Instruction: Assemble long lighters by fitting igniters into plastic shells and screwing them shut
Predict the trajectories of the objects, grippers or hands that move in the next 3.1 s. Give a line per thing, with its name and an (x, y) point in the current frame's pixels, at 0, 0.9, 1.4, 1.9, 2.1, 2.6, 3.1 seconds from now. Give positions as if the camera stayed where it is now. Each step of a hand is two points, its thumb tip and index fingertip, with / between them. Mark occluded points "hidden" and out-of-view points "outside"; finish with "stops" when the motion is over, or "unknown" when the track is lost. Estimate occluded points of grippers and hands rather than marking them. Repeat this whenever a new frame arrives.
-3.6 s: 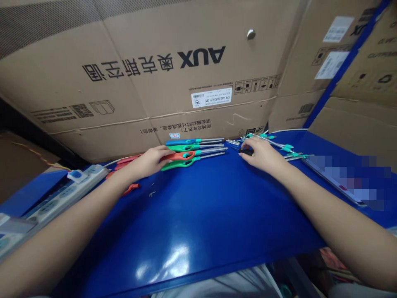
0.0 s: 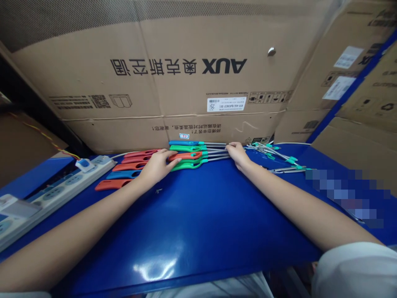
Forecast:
red-orange plastic lighter shell: (113, 184) (113, 184) (123, 186) (165, 182) (213, 189) (225, 196) (215, 187)
left hand: (181, 158)/(178, 155) (164, 164)/(157, 156) (110, 188)/(122, 187) (160, 190)/(153, 193) (202, 200)/(198, 205) (211, 207)/(214, 192) (202, 197)/(204, 182)

